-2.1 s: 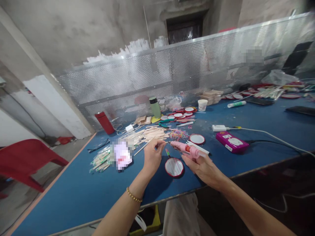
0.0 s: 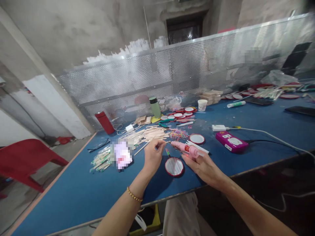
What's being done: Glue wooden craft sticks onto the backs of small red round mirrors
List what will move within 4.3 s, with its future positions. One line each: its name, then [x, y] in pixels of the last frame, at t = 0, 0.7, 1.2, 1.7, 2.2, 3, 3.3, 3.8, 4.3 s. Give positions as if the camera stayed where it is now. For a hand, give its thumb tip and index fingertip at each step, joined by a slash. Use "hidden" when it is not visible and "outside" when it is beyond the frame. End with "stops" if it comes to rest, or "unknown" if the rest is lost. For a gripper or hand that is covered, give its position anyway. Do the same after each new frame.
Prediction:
pink hot glue gun: [188, 149] [200, 140] [198, 135] [195, 136] [200, 139] stops
small red round mirror: [174, 167] [174, 167] [174, 167] [174, 167] [172, 167] [177, 162] [174, 160] stops
thin wooden craft stick: [166, 142] [165, 142] [164, 141] [162, 140] [160, 141] [158, 140] [163, 139] stops
left hand: [165, 143]/[166, 145] [164, 143]/[165, 144] [162, 142]/[163, 143] [160, 140]/[161, 141] [158, 140]/[159, 141] [156, 140]/[157, 141] [161, 141]/[161, 142] stops
right hand: [180, 154]/[174, 146] [198, 143]/[198, 144] [205, 138]/[203, 137] [192, 139]/[195, 143] [167, 175]/[171, 158] [172, 165]/[172, 147] [169, 164]/[170, 146] [168, 166]/[169, 147] [169, 166]/[168, 147]

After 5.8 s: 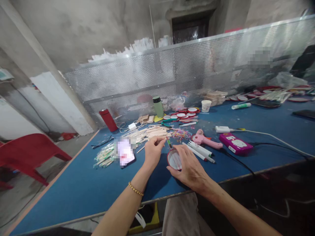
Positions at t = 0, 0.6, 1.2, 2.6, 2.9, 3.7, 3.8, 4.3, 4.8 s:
small red round mirror: [175, 160] [175, 160] [175, 160] [175, 159] [177, 156] [179, 149] [180, 149] [175, 145] [173, 146]
left hand: [165, 140]/[166, 140] [164, 140]/[166, 140] [165, 140]/[166, 140] [166, 140]/[166, 139] [166, 139]/[163, 135] [178, 149]/[175, 153] [178, 148]/[174, 152] [173, 145]/[170, 148] [170, 145]/[167, 147]
right hand: [170, 164]/[171, 147] [170, 164]/[171, 147] [170, 164]/[171, 147] [171, 163]/[172, 146] [172, 160]/[174, 143] [175, 153]/[179, 135] [172, 153]/[179, 134] [189, 165]/[191, 174] [188, 166]/[192, 176]

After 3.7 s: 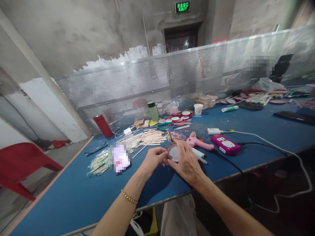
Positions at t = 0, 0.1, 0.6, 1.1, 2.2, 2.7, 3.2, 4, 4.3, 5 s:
small red round mirror: [174, 153] [174, 152] [170, 149] [168, 150] [168, 151] [170, 154] [170, 154] [170, 154] [170, 154] [159, 153]
left hand: [172, 152]/[169, 156] [172, 152]/[169, 155] [168, 149]/[165, 152] [165, 149]/[163, 151] [165, 151]/[163, 154] [166, 153]/[164, 155] [166, 153]/[164, 154] [167, 152]/[164, 155] [167, 153]/[165, 155] [155, 151]/[152, 154]
right hand: [170, 156]/[173, 139] [167, 157]/[173, 138] [183, 168]/[186, 177] [182, 168]/[187, 179] unknown

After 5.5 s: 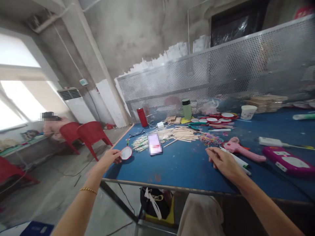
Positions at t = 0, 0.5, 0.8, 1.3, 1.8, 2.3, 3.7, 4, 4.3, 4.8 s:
small red round mirror: [126, 153] [123, 148] stops
small red round mirror: hidden hidden hidden hidden hidden [215, 111] [195, 136] [195, 135] [196, 133] [202, 138]
left hand: [125, 153]/[123, 155] [121, 148]/[119, 149] [122, 144]/[120, 146] [132, 135]/[127, 137] [219, 117]/[218, 113] [210, 115]/[213, 115] [191, 136]/[192, 137] [194, 134]/[193, 134] [195, 132]/[194, 131] [201, 136]/[201, 136]

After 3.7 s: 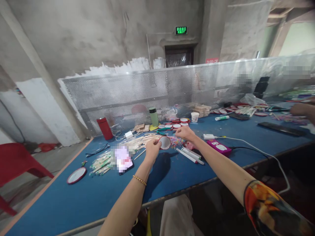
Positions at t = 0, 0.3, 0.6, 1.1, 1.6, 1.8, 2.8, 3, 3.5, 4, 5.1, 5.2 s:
small red round mirror: [164, 142] [164, 141] [164, 139] [170, 143] [172, 145] [172, 149] [167, 147] [168, 147] [172, 149] [172, 149] [172, 152] [172, 152]
left hand: [161, 143]/[162, 144] [163, 141]/[162, 141] [164, 138]/[163, 138] [169, 142]/[169, 142] [172, 142]/[169, 137] [172, 145]/[167, 140] [163, 144]/[165, 141] [165, 144]/[166, 141] [170, 145]/[168, 145] [170, 141]/[166, 144] [168, 150]/[167, 149] [168, 151]/[169, 147]

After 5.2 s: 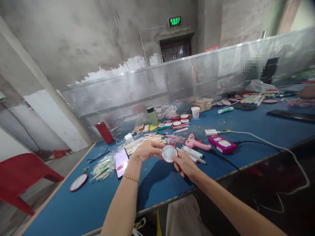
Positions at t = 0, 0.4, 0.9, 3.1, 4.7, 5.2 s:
small red round mirror: [169, 153] [172, 151] [167, 146] [161, 148] [161, 147] [165, 148]
left hand: [165, 152]/[167, 148] [166, 142]/[167, 141] [164, 145]/[164, 149] [158, 147]/[159, 148] [157, 147]/[159, 148] [161, 148]/[164, 142]
right hand: [170, 156]/[172, 161] [171, 154]/[173, 157] [170, 153]/[169, 153] [176, 138]/[174, 138] unknown

